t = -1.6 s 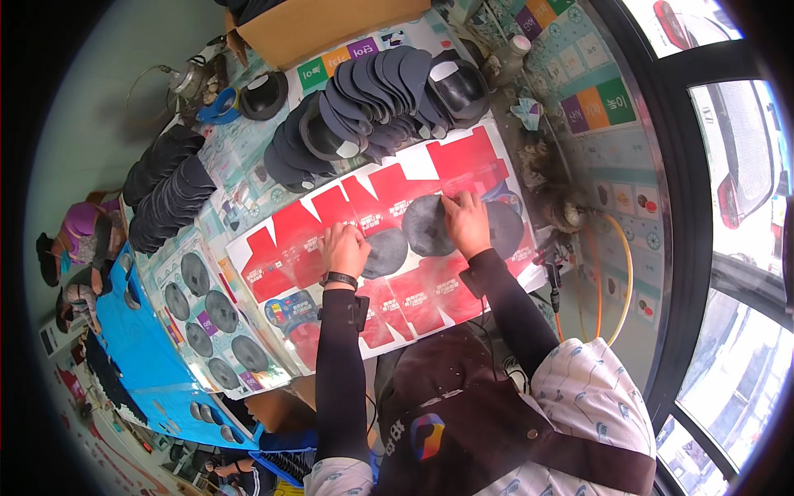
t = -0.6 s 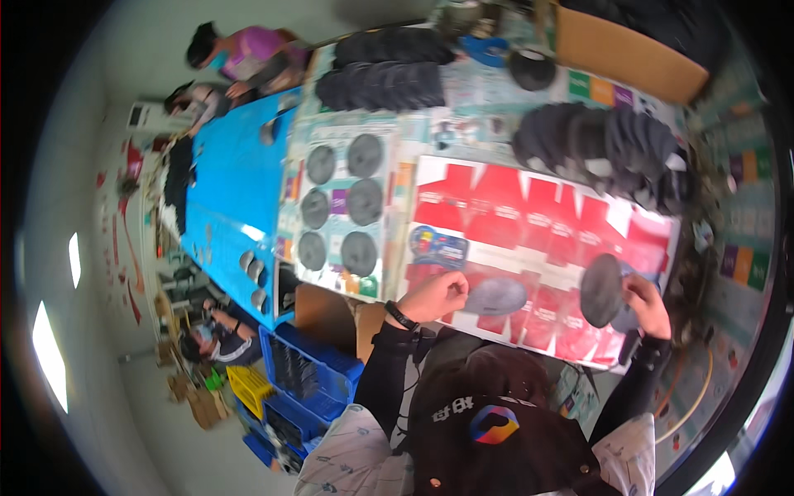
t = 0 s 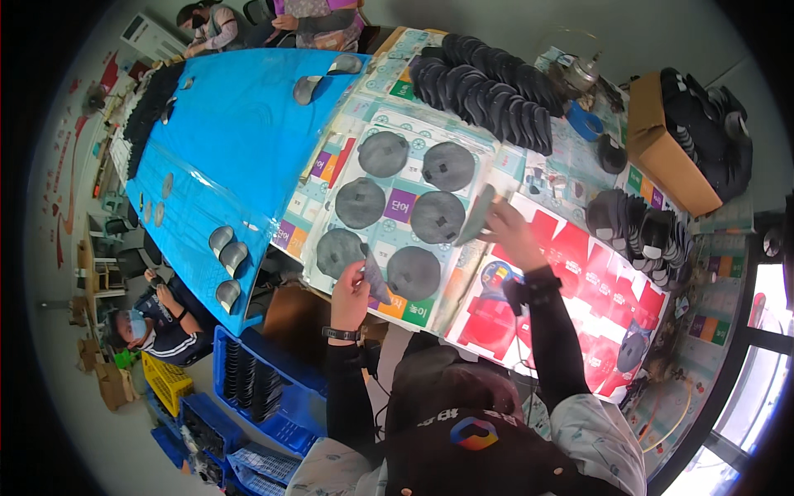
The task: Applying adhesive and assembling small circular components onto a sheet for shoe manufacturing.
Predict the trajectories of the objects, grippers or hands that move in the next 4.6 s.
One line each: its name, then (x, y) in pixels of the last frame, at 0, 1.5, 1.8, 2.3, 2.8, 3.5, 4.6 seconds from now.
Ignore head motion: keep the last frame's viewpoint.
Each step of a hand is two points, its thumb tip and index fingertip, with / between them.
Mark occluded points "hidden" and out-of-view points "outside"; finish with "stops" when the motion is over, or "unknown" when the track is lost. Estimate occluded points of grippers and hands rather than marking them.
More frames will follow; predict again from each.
grey glue-coated disc: (373, 273) (209, 159) stops
grey glue-coated disc: (476, 216) (399, 191) (399, 191) (399, 191) hidden hidden hidden
printed card sheet with train pattern: (399, 217) (394, 222) (392, 219) (340, 216) (255, 165) (248, 144) (248, 144)
left hand: (367, 283)/(366, 264) (351, 303)/(351, 303) (350, 288)/(351, 285) (334, 296)/(333, 288) (283, 195)/(280, 200) (370, 305)/(379, 296) (415, 365)/(416, 352)
right hand: (492, 216)/(488, 214) (539, 278)/(534, 269) (604, 324)/(603, 317) (609, 322)/(608, 316) (600, 358)/(598, 357) (625, 373)/(625, 372) (623, 343)/(624, 339)

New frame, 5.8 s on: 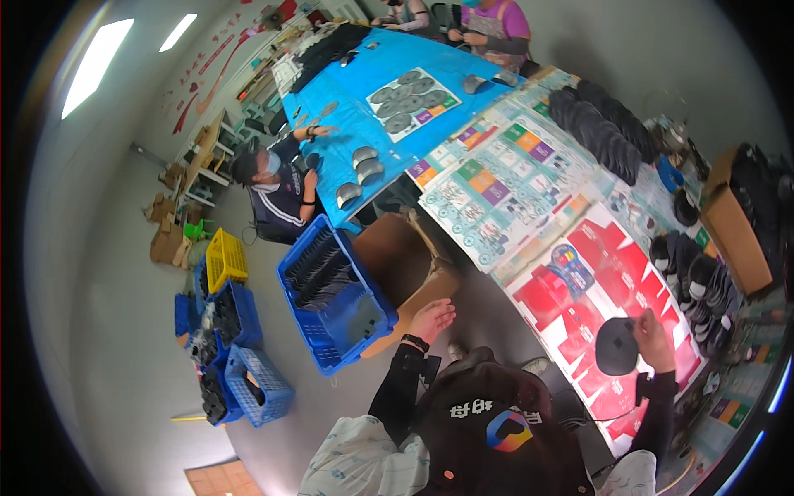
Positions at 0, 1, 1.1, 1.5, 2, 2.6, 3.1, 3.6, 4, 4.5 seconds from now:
dark grey disc with black patch: (617, 346) (317, 164) (313, 172) (338, 187) (340, 181) stops
stack of dark grey discs: (365, 319) (365, 319) (365, 319) (365, 319) (365, 319) (365, 319) (354, 318) (397, 304) (418, 310) (398, 313)
left hand: (441, 306)/(445, 302) (359, 414)/(363, 414) (362, 416)/(367, 416) (365, 405)/(372, 407) (346, 371)/(349, 370) (387, 319)/(376, 328) (356, 325)/(356, 319) (404, 302)/(409, 291) (411, 298)/(419, 277) (389, 285)/(400, 276)
right hand: (636, 326)/(639, 323) (321, 161)/(327, 160) (319, 163)/(324, 162) (344, 176)/(343, 172) (331, 178)/(332, 171) (374, 246)/(373, 246) (409, 307)/(412, 303) (423, 298)/(437, 276) (439, 292)/(451, 267) (430, 283)/(438, 264)

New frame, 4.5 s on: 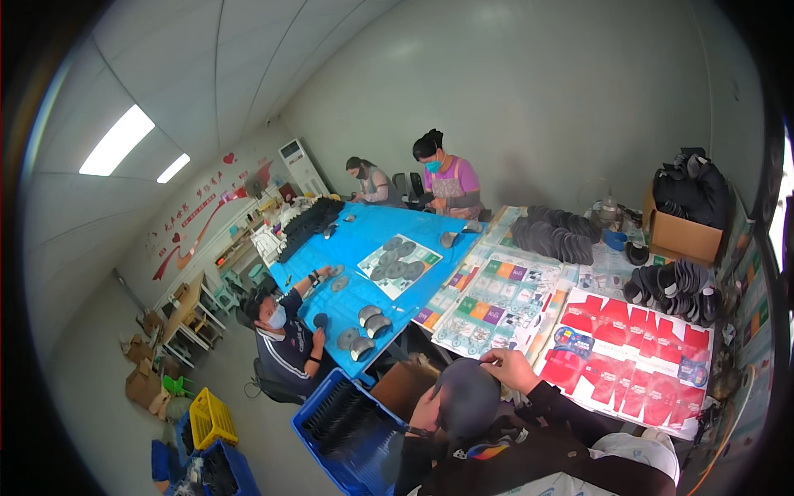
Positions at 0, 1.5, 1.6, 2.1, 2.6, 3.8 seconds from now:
stack of dark grey discs: (468, 397) (455, 395) (456, 395) (495, 378) (508, 371) (487, 391)
left hand: (445, 389)/(450, 382) (432, 388)/(441, 385) (435, 386)/(444, 382) (477, 374)/(479, 369) (485, 375)/(481, 371) (470, 391)/(462, 389)
right hand: (485, 368)/(485, 354) (467, 367)/(472, 359) (473, 365)/(478, 363) (521, 357)/(526, 355) (538, 361)/(543, 358) (582, 373)/(579, 368)

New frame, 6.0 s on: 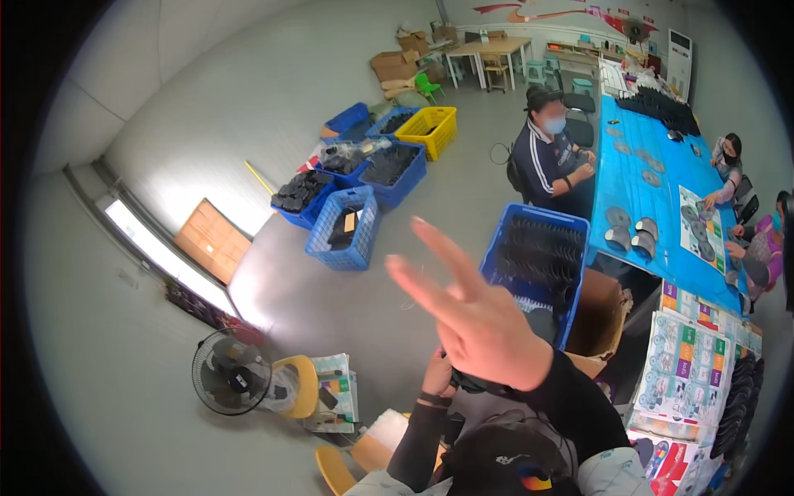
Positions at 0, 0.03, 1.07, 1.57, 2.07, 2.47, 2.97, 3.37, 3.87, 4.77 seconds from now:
stack of dark grey discs: (478, 376) (477, 374) (463, 361) (447, 353) (510, 357) (582, 403) (584, 448) (557, 411) (564, 421) (566, 410)
dark grey disc with black patch: hidden hidden hidden hidden hidden hidden (595, 483) outside (615, 491) outside
left hand: (458, 345)/(459, 338) (458, 343)/(459, 335) (445, 360)/(447, 352) (433, 360)/(433, 352) (494, 354)/(500, 344) (577, 384)/(583, 375) (582, 433)/(585, 426) (556, 403)/(559, 391) (564, 412)/(567, 402) (546, 408)/(552, 401)
right hand: (450, 304)/(420, 245) (448, 299)/(406, 249) (526, 336)/(560, 264) (576, 303)/(599, 264) (622, 355)/(584, 395) (599, 428)/(599, 433) outside/(605, 495) outside outside outside

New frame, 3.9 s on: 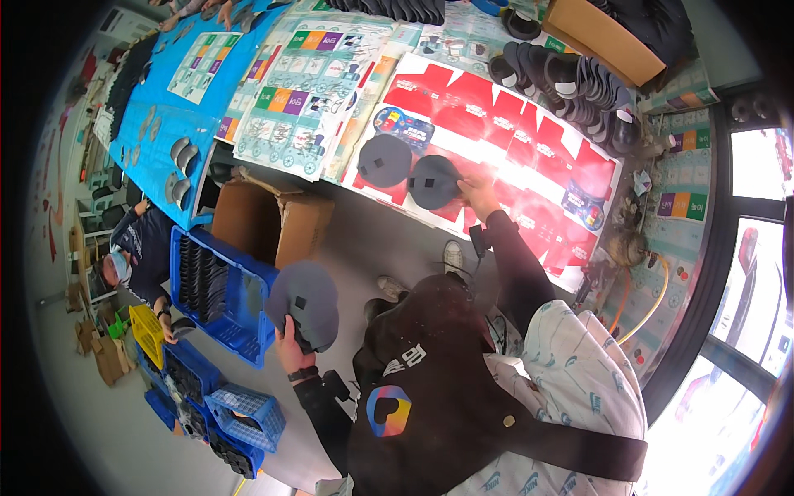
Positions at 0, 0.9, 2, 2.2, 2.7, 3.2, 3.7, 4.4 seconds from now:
stack of dark grey discs: (304, 306) (282, 318) (236, 435) (271, 361) (350, 299) (322, 306) (336, 304) (412, 260)
dark grey disc with black patch: hidden hidden hidden hidden (407, 268) (493, 219) (485, 211) (488, 211)
left hand: (286, 318)/(283, 306) (279, 344)/(277, 333) (227, 445)/(224, 438) (253, 369)/(250, 355) (324, 293)/(328, 279) (303, 309)/(304, 295) (315, 307)/(316, 292) (388, 247)/(390, 233)
right hand: (459, 181)/(456, 177) (246, 478)/(221, 489) outside (274, 343)/(268, 306) (428, 263)/(441, 263) (514, 219)/(510, 219) (504, 210)/(500, 213) (447, 255)/(447, 230)

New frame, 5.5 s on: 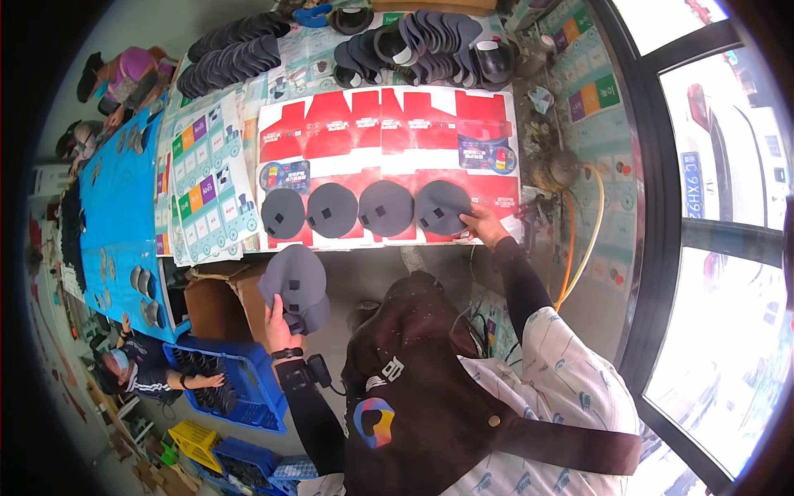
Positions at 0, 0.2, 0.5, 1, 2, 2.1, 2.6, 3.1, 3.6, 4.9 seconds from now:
stack of dark grey discs: (295, 288) (299, 286) (305, 284) (276, 270) (241, 263) (245, 240) (235, 232) (230, 258) (269, 213) (385, 154)
dark grey disc with black patch: hidden hidden hidden (303, 227) (281, 160) stops
left hand: (275, 296)/(277, 286) (278, 294)/(280, 284) (288, 288)/(287, 280) (266, 266)/(266, 257) (233, 263)/(235, 254) (238, 239)/(241, 230) (235, 233)/(234, 224) (230, 258)/(228, 250) (258, 209)/(264, 204) (237, 259)/(237, 250)
right hand: (462, 217)/(457, 206) (461, 215)/(455, 204) (463, 204)/(476, 201) (314, 220)/(323, 212) (295, 159)/(305, 152) (265, 190)/(281, 185) (338, 148)/(341, 141) (340, 150)/(343, 143) (303, 169)/(317, 166) (394, 153)/(397, 145)

